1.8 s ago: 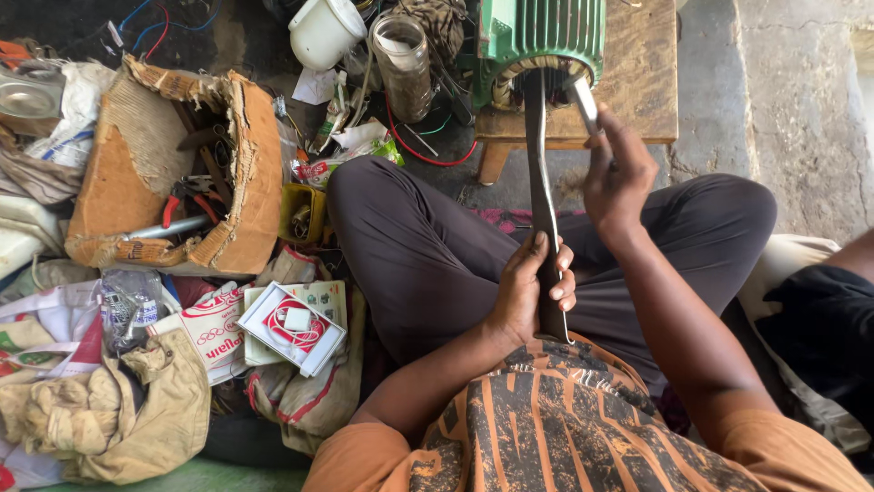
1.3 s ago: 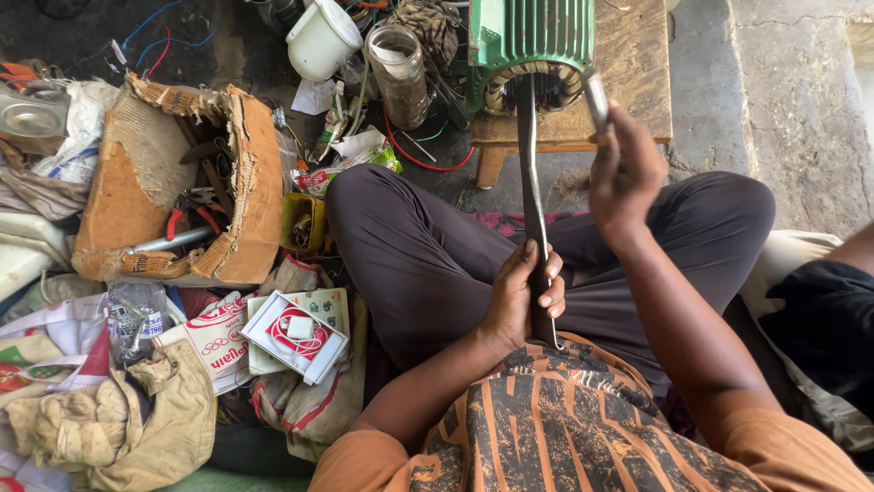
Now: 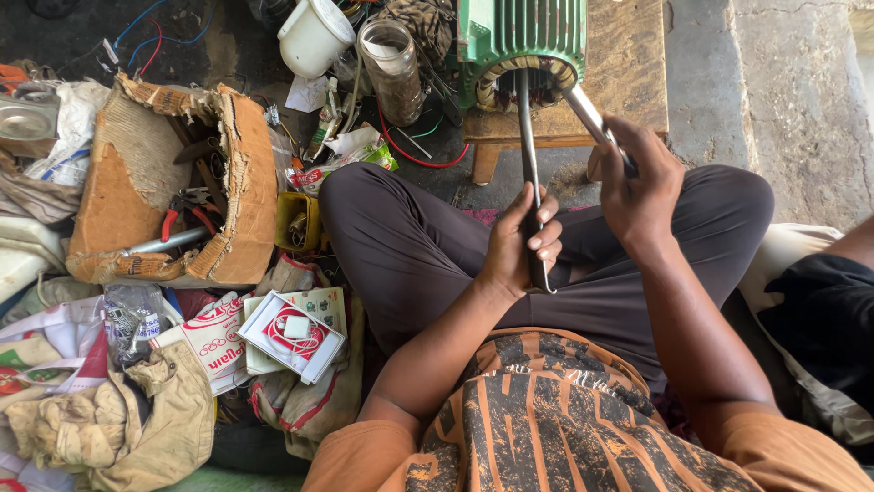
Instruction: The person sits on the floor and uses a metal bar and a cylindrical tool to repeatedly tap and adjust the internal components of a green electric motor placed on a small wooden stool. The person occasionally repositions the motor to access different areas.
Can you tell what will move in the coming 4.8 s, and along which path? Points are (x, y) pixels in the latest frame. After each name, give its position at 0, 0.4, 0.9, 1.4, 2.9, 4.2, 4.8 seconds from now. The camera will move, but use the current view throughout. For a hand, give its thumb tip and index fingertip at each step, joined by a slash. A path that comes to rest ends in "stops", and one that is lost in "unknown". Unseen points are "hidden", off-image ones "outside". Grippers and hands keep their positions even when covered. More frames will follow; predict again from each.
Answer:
long flat dark metal bar: (531, 182) (527, 200) (522, 197) (527, 186) (543, 195) (535, 188) (529, 190)
short silver cylindrical tool: (595, 126) (546, 121) (550, 138) (553, 133) (561, 143) (594, 122) (548, 135)
left hand: (522, 187)/(541, 200) (521, 227)/(537, 239) (534, 222)/(538, 232) (532, 203)/(539, 216) (544, 197)/(551, 210) (534, 203)/(543, 215) (528, 200)/(537, 210)
right hand: (609, 144)/(612, 122) (566, 142)/(554, 114) (564, 154)/(562, 129) (564, 150)/(562, 124) (566, 161)/(573, 138) (595, 135)/(606, 112) (567, 153)/(561, 129)

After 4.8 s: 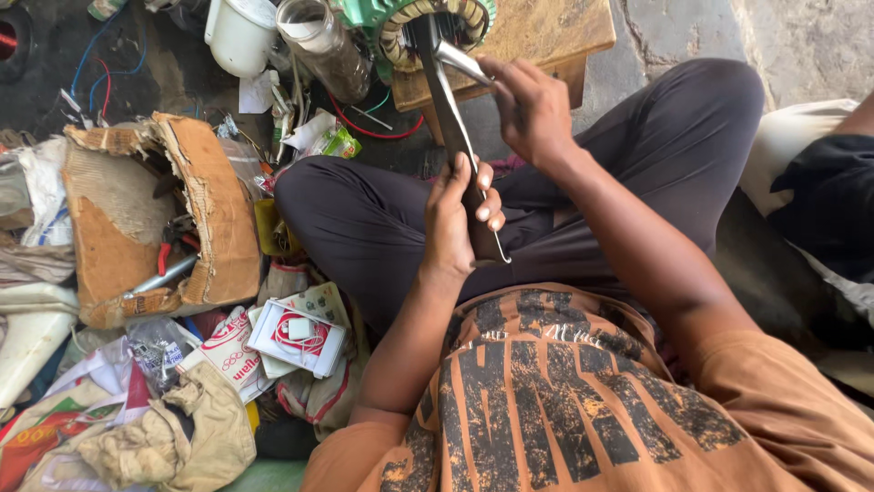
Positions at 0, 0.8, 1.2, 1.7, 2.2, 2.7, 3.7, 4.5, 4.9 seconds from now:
long flat dark metal bar: (456, 139) (455, 134) (457, 141) (453, 151) (453, 164) (447, 150) (448, 152) (450, 168) (448, 170)
short silver cylindrical tool: (471, 68) (471, 57) (472, 72) (467, 79) (477, 60) (523, 30) (466, 73) (494, 62) (504, 46)
left hand: (457, 151)/(472, 159) (455, 149)/(471, 161) (457, 159)/(473, 169) (457, 177)/(472, 187) (459, 198)/(474, 208) (446, 174)/(465, 185) (450, 168)/(464, 180) (456, 191)/(470, 203) (458, 205)/(474, 216)
right hand: (499, 83)/(483, 57) (496, 77)/(486, 54) (496, 87)/(483, 65) (490, 100)/(480, 76) (504, 82)/(491, 67) (529, 64)/(533, 30) (486, 91)/(481, 71) (505, 81)/(494, 71) (507, 69)/(498, 62)

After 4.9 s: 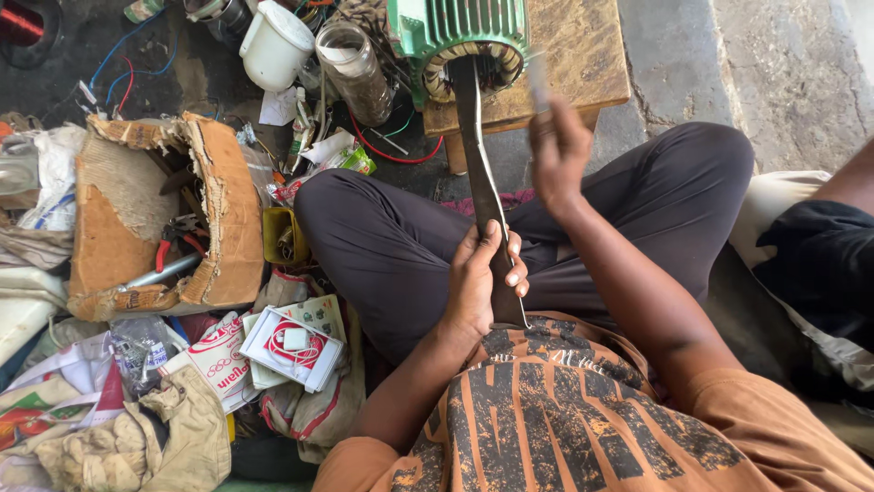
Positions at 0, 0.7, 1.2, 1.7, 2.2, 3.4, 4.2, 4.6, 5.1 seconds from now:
long flat dark metal bar: (483, 191) (479, 187) (481, 187) (478, 191) (476, 199) (474, 198) (479, 208) (480, 226) (519, 227)
short silver cylindrical tool: (539, 93) (554, 88) (552, 90) (498, 118) (519, 108) (506, 110) (511, 131) (527, 194) (532, 212)
left hand: (490, 224)/(502, 235) (486, 210)/(495, 223) (483, 218)/(491, 232) (482, 221)/(490, 235) (480, 228)/(489, 239) (476, 218)/(487, 230) (481, 234)/(490, 243) (494, 261)/(495, 275) (528, 277)/(531, 272)
right hand: (540, 112)/(532, 106) (547, 115)/(541, 103) (548, 121)/(540, 116) (512, 140)/(509, 129) (535, 139)/(532, 127) (523, 133)/(520, 116) (528, 141)/(525, 129) (524, 218)/(526, 188) (518, 240)/(541, 188)

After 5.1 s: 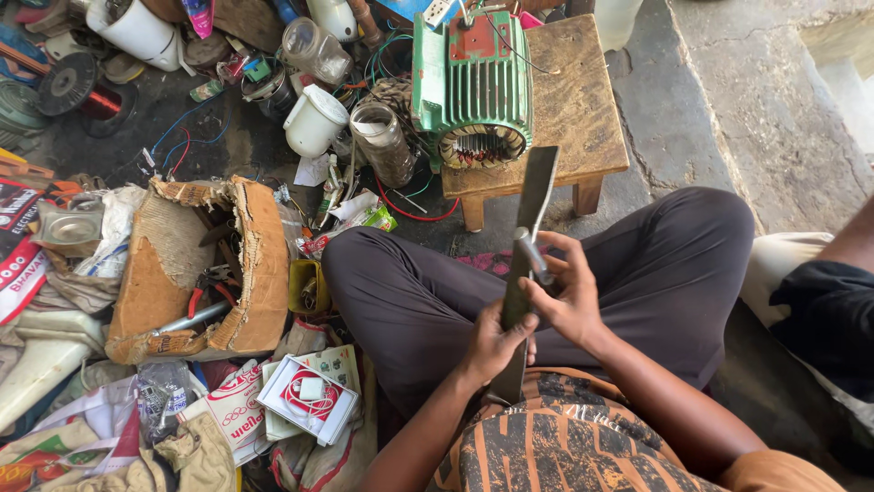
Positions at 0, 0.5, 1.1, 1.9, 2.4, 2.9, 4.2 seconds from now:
long flat dark metal bar: (522, 271) (519, 273) (494, 251) (486, 262) (487, 228) (522, 276) (575, 292)
short silver cylindrical tool: (534, 257) (532, 259) (488, 212) (498, 181) (503, 171) (511, 236) (562, 260)
left hand: (531, 317)/(534, 313) (525, 318)/(534, 316) (486, 266)/(503, 269) (474, 276)/(496, 289) (475, 226)/(497, 238) (525, 302)/(541, 303) (456, 136)/(431, 104)
right hand: (521, 282)/(541, 235) (525, 283)/(540, 229) (488, 231)/(494, 198) (518, 198)/(509, 174) (521, 187)/(512, 163) (511, 264)/(515, 216) (562, 289)/(557, 254)

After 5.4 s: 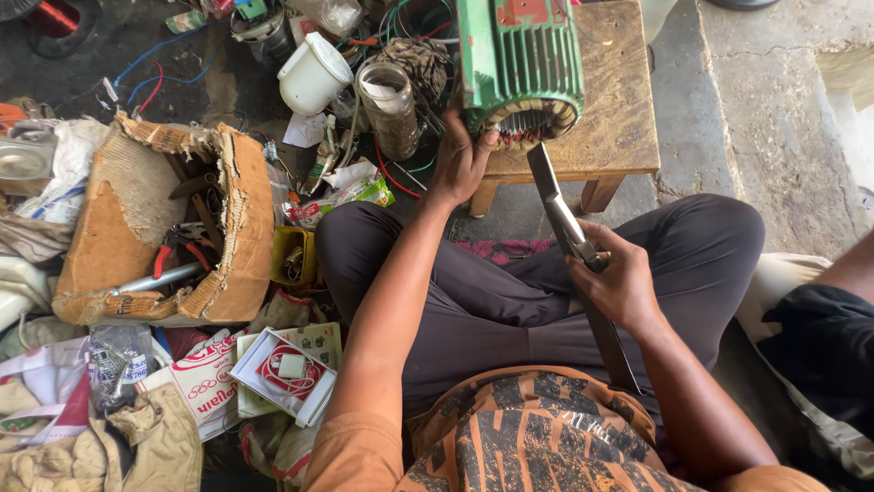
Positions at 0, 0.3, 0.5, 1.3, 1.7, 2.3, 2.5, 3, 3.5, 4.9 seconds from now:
long flat dark metal bar: (582, 271) (579, 260) (575, 248) (543, 220) (557, 203) (545, 209) (547, 211) (542, 219) (563, 234) (546, 197)
short silver cylindrical tool: (572, 230) (571, 217) (568, 206) (555, 186) (609, 185) (558, 141) (573, 106) (582, 124) (632, 121) (625, 150)
green finned electric motor: (520, 63) (527, 61) (492, 121) stops
left hand: (488, 130)/(465, 87) (502, 123)/(470, 68) (500, 167)/(455, 133) (535, 235)/(548, 233) (548, 210)/(568, 203) (539, 216)/(555, 225) (544, 228)/(557, 237) (538, 233)/(549, 245) (558, 253)/(580, 280) (534, 181)/(555, 198)
right hand: (570, 261)/(575, 223) (566, 248)/(573, 208) (564, 238)/(570, 199) (565, 207)/(569, 191) (632, 206)/(624, 189) (592, 147)/(577, 143) (607, 111)/(590, 103) (615, 131)/(606, 123) (663, 138)/(658, 132) (645, 164)/(644, 162)

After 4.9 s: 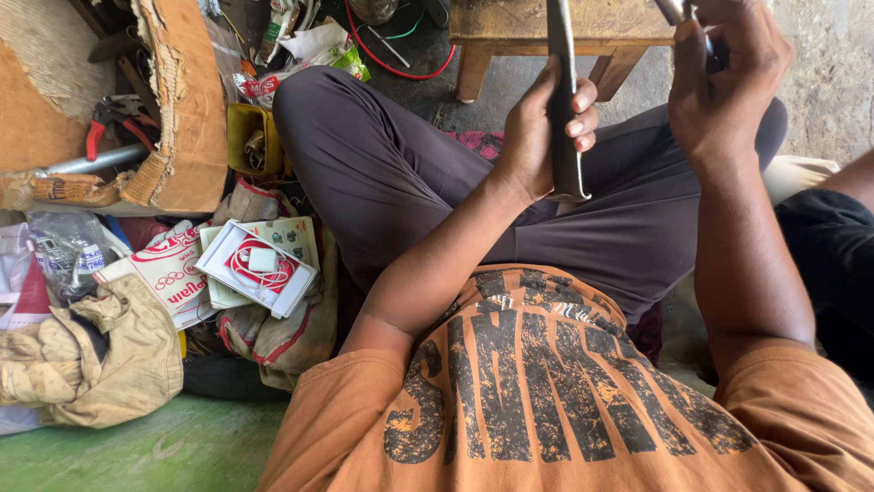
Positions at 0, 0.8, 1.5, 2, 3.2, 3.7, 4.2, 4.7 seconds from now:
long flat dark metal bar: (563, 82) (558, 77) (560, 75) (558, 77) (567, 72) (560, 64) stops
short silver cylindrical tool: (676, 14) (714, 30) (643, 5) outside outside outside outside outside
left hand: (549, 60)/(574, 84) (544, 51)/(564, 77) (544, 57)/(566, 91) (550, 62)/(573, 106) (556, 83)/(578, 106) (550, 61)/(571, 87) stops
right hand: (697, 36)/(697, 32) (701, 21)/(695, 24) outside/(642, 12) outside outside outside outside outside

